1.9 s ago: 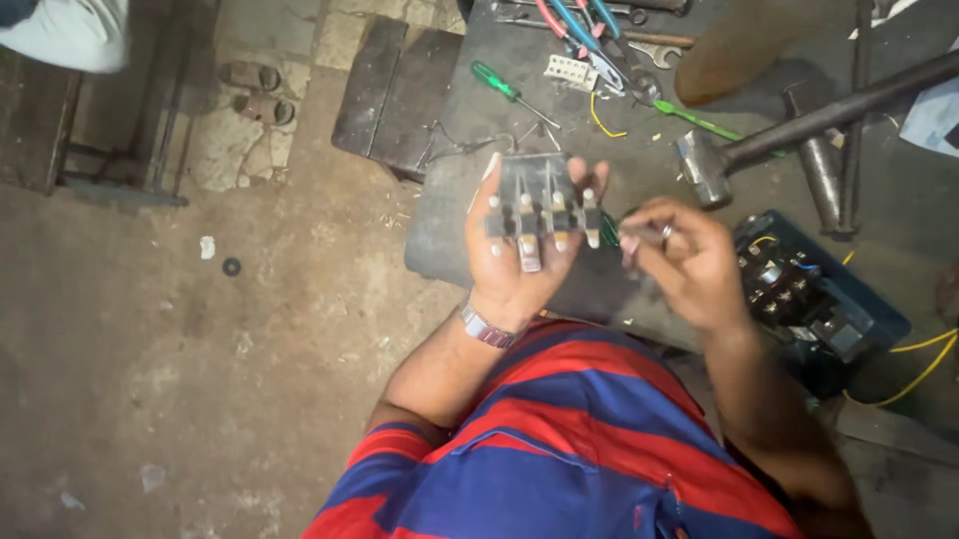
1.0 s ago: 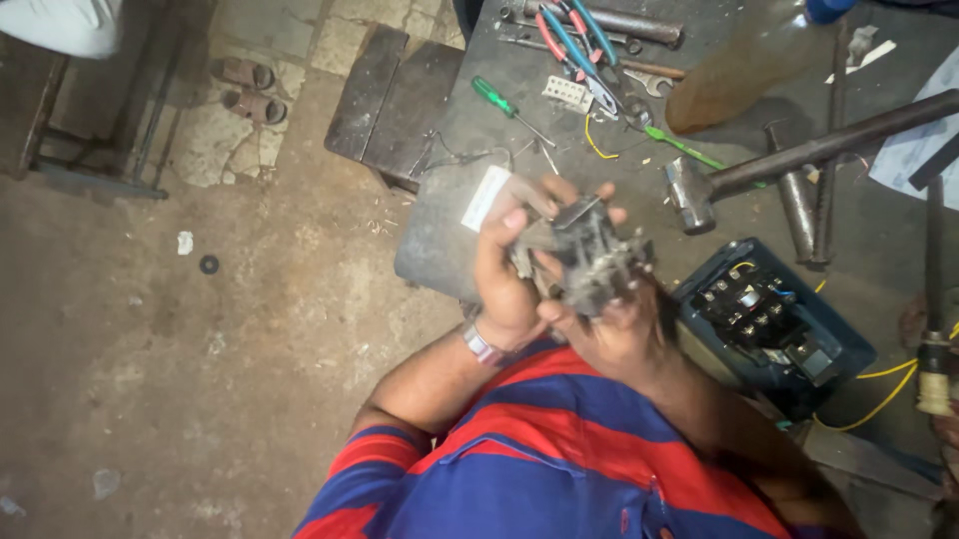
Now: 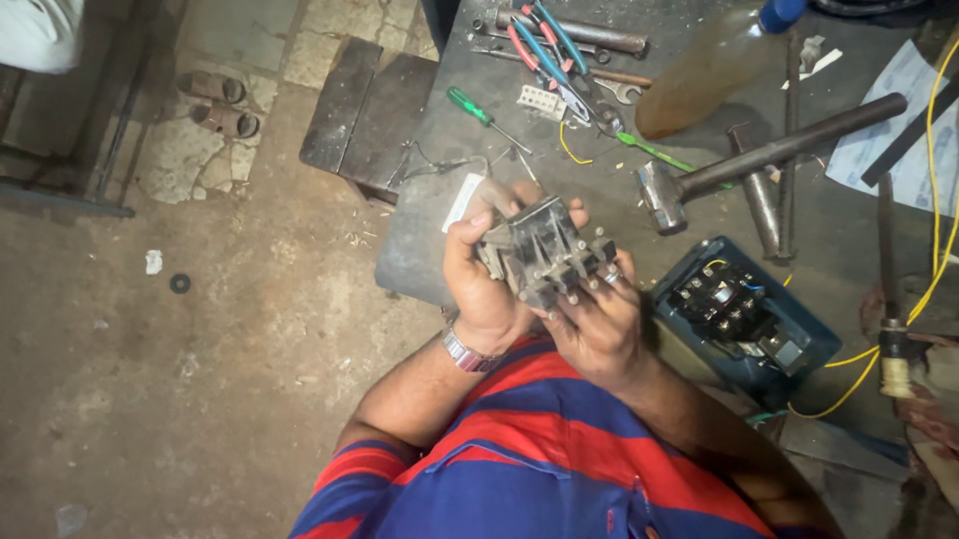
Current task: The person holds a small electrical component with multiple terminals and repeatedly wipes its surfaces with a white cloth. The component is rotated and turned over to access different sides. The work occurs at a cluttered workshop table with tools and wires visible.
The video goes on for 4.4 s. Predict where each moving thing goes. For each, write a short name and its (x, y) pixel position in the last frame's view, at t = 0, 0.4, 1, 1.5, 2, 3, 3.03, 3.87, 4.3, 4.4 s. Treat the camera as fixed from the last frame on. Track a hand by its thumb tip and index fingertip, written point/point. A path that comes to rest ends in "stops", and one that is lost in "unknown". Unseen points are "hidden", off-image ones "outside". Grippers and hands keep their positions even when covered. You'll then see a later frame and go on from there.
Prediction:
small grey wiping cloth: hidden (567, 309) (581, 307) (567, 327) (590, 305) hidden hidden hidden hidden hidden
left hand: (481, 222)/(523, 207) (490, 214)/(519, 218) (490, 211)/(532, 199) (498, 212)/(527, 204) (513, 223)/(543, 213) (501, 219)/(527, 233) (499, 221)/(527, 230) (483, 224)/(515, 209) (476, 229)/(506, 219) (489, 231)/(515, 221)
right hand: (537, 302)/(541, 279) (530, 305)/(551, 280) (551, 310)/(567, 303) (548, 296)/(559, 276) (553, 293)/(556, 277) (539, 314)/(533, 268) (536, 318)/(531, 269) (516, 332)/(519, 272) (513, 336)/(519, 280) (517, 332)/(520, 272)

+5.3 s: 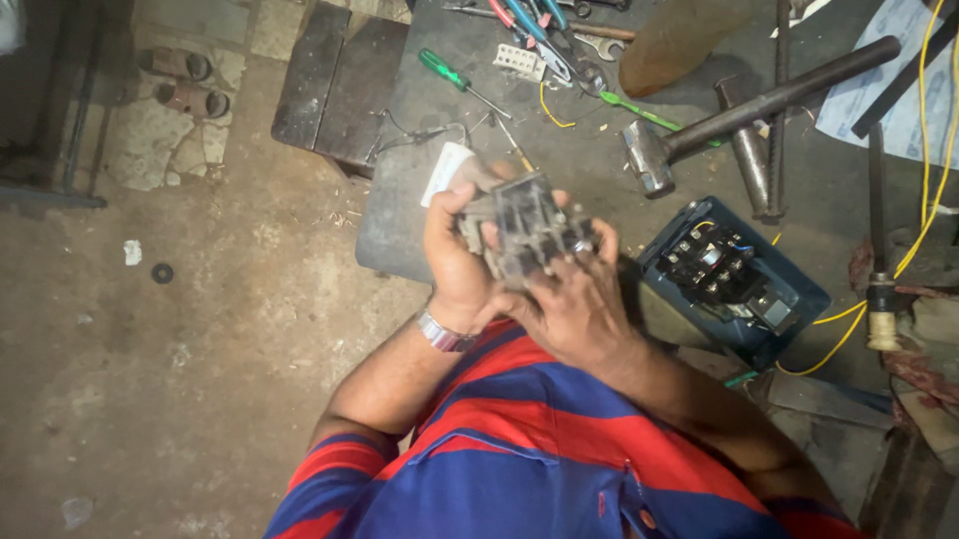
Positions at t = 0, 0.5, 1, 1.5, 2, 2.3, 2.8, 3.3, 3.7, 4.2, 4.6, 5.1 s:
grey-black electrical contactor with terminals: (532, 226) (540, 222) (547, 230) (564, 227) (548, 221) (550, 226) (561, 226) (525, 197) (532, 198) (546, 211) (512, 184) (521, 203)
left hand: (458, 186)/(507, 169) (464, 186)/(506, 170) (481, 191)/(512, 196) (493, 176)/(527, 194) (474, 185)/(517, 177) (481, 187)/(514, 186) (472, 178)/(509, 188) (439, 173)/(476, 168) (440, 158)/(482, 157) (450, 171)/(490, 168) (432, 176)/(465, 174) (439, 169)/(481, 170)
right hand: (491, 302)/(493, 238) (493, 300)/(491, 230) (529, 274)/(527, 259) (523, 273)/(513, 230) (514, 285)/(512, 248) (542, 267)/(547, 255) (518, 257)/(511, 229) (502, 275)/(487, 222) (484, 281)/(476, 209) (487, 293)/(487, 212) (491, 301)/(483, 219) (488, 299)/(481, 221)

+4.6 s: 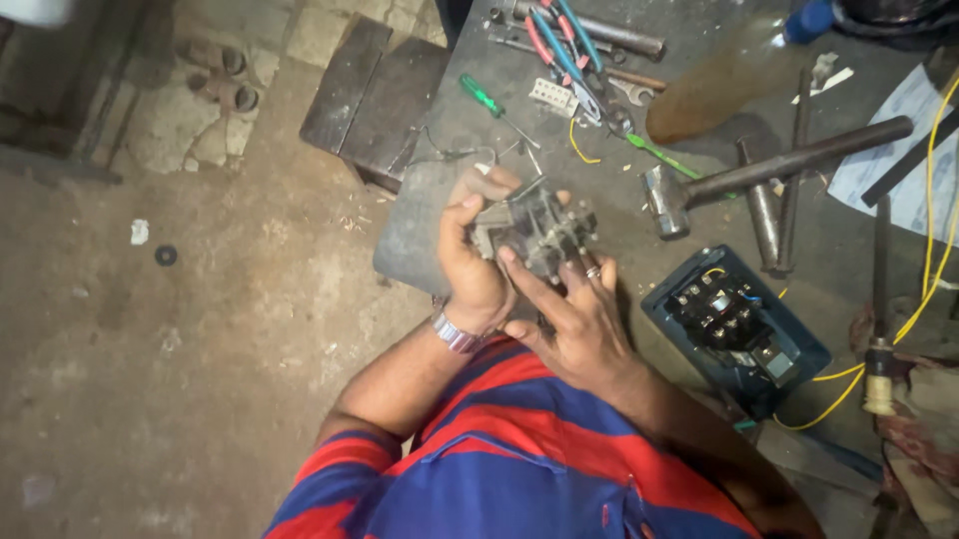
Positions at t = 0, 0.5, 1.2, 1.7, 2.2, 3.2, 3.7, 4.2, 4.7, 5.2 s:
grey-black electrical contactor with terminals: (542, 226) (549, 243) (514, 217) (546, 247) (587, 258) (630, 258) (608, 243) (515, 237) (637, 280) (728, 283)
small grey wiping cloth: hidden hidden (537, 285) (622, 308) hidden hidden hidden hidden hidden hidden
left hand: (475, 210)/(503, 212) (482, 205)/(518, 210) (465, 190)/(508, 181) (513, 197)/(570, 202) (563, 213)/(578, 221) (642, 207)/(648, 212) (607, 194)/(612, 199) (494, 183)/(511, 193) (629, 236)/(648, 235) (743, 230)/(736, 241)
right hand: (511, 326)/(513, 253) (507, 323)/(510, 253) (557, 296)/(543, 272) (653, 273)/(641, 264) (571, 298)/(581, 277) (596, 302)/(615, 294) (582, 285)/(591, 270) (505, 273)/(519, 247) (616, 305)/(632, 285) (707, 309)/(734, 277)

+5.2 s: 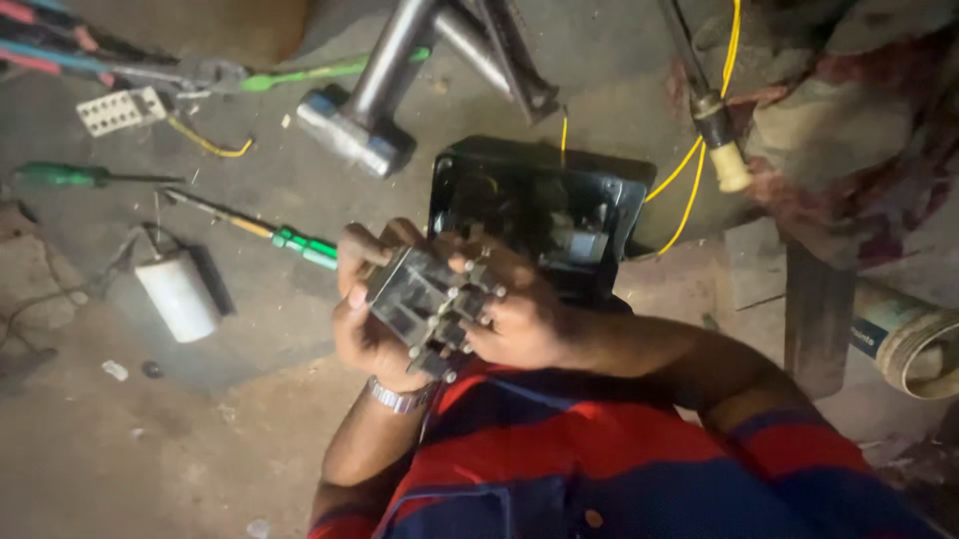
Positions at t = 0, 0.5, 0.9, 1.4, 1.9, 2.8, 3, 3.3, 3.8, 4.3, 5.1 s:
grey-black electrical contactor with terminals: (427, 310) (423, 235) (416, 220) (410, 225) (444, 229) (466, 147) (490, 89) (481, 70) (482, 111) (492, 143) (507, 164)
left hand: (358, 288)/(390, 266) (373, 185)/(393, 183) (366, 175)/(383, 173) (353, 198)/(372, 152) (364, 166)/(409, 165) (381, 76)/(431, 90) (406, 16)/(452, 49) outside/(446, 4) (402, 18)/(443, 46) (409, 64)/(455, 85) (402, 83)/(467, 102)
right hand: (456, 309)/(448, 269) (455, 275)/(448, 236) (450, 271)/(449, 241) (457, 259)/(452, 230) (461, 254)/(466, 212) (500, 193)/(497, 145) (512, 138)/(516, 74) (509, 148)/(500, 82) (501, 172)/(498, 128) (543, 188)/(538, 119) (530, 203)/(523, 158)

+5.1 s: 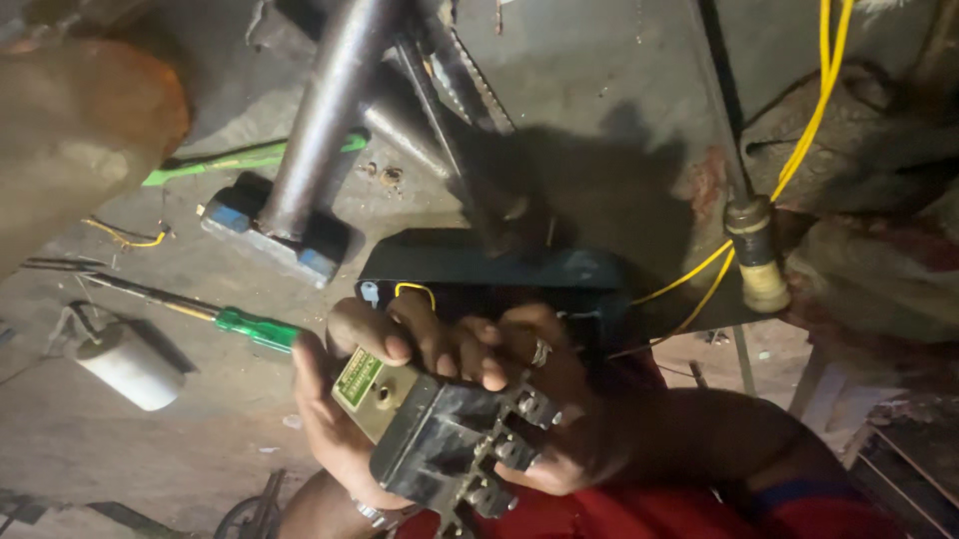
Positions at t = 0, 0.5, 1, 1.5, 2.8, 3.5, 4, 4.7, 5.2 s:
grey-black electrical contactor with terminals: (437, 440) (439, 431) outside outside outside outside outside outside outside
left hand: (299, 343)/(389, 356) (319, 368)/(376, 316) outside outside outside outside outside outside outside
right hand: (472, 452)/(468, 394) (493, 439)/(489, 357) outside/(409, 538) outside outside outside outside outside outside

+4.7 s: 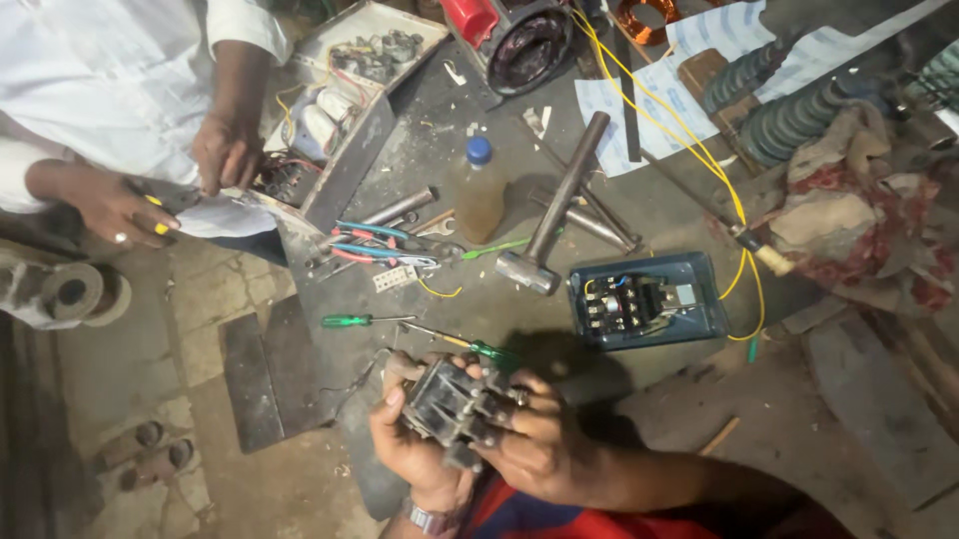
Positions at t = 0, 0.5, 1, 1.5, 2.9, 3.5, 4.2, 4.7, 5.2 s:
grey-black electrical contactor with terminals: (454, 407) (509, 369) (517, 398) (517, 397) (485, 391) (494, 402) (523, 403) (512, 412) (502, 409)
left hand: (399, 395)/(429, 378) (450, 362)/(474, 348) (447, 386)/(464, 365) (450, 388)/(471, 369) (434, 389)/(455, 365) (439, 395)/(457, 378) (450, 384)/(472, 370) (442, 389)/(462, 380) (442, 390)/(462, 379)
right hand: (469, 436)/(478, 435) (530, 397)/(542, 391) (536, 418)/(526, 414) (529, 416)/(530, 414) (521, 425)/(515, 412) (529, 428)/(521, 419) (538, 431)/(530, 421) (541, 439)/(534, 434) (540, 440)/(526, 427)

